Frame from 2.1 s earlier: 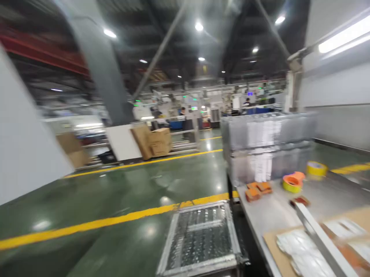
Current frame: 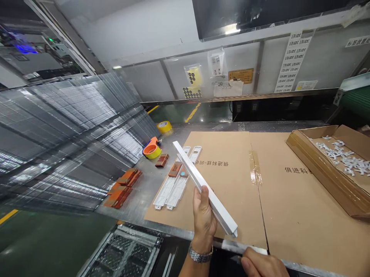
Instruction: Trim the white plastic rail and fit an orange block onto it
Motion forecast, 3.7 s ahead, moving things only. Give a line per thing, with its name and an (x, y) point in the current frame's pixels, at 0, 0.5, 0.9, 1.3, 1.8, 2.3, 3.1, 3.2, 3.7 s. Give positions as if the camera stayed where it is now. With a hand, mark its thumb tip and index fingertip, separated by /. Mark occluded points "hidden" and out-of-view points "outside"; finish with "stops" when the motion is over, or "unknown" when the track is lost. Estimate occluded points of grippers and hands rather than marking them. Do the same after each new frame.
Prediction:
long white plastic rail: (205, 189) (203, 193) (197, 190) (192, 191) (191, 192) (193, 192) (191, 192) stops
left hand: (207, 185)/(206, 183) (200, 188)/(198, 185) (213, 192)/(195, 188) (213, 194)/(194, 191) (214, 195)/(193, 192) (213, 194)/(194, 193) (216, 194)/(196, 194) (217, 195)/(196, 194) (214, 196)/(195, 196)

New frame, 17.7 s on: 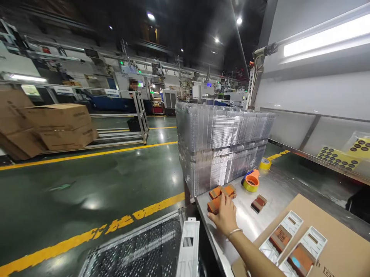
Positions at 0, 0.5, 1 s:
orange block: (216, 204) (226, 228) outside
right hand: (212, 214)/(222, 195) (225, 238)/(236, 209) outside

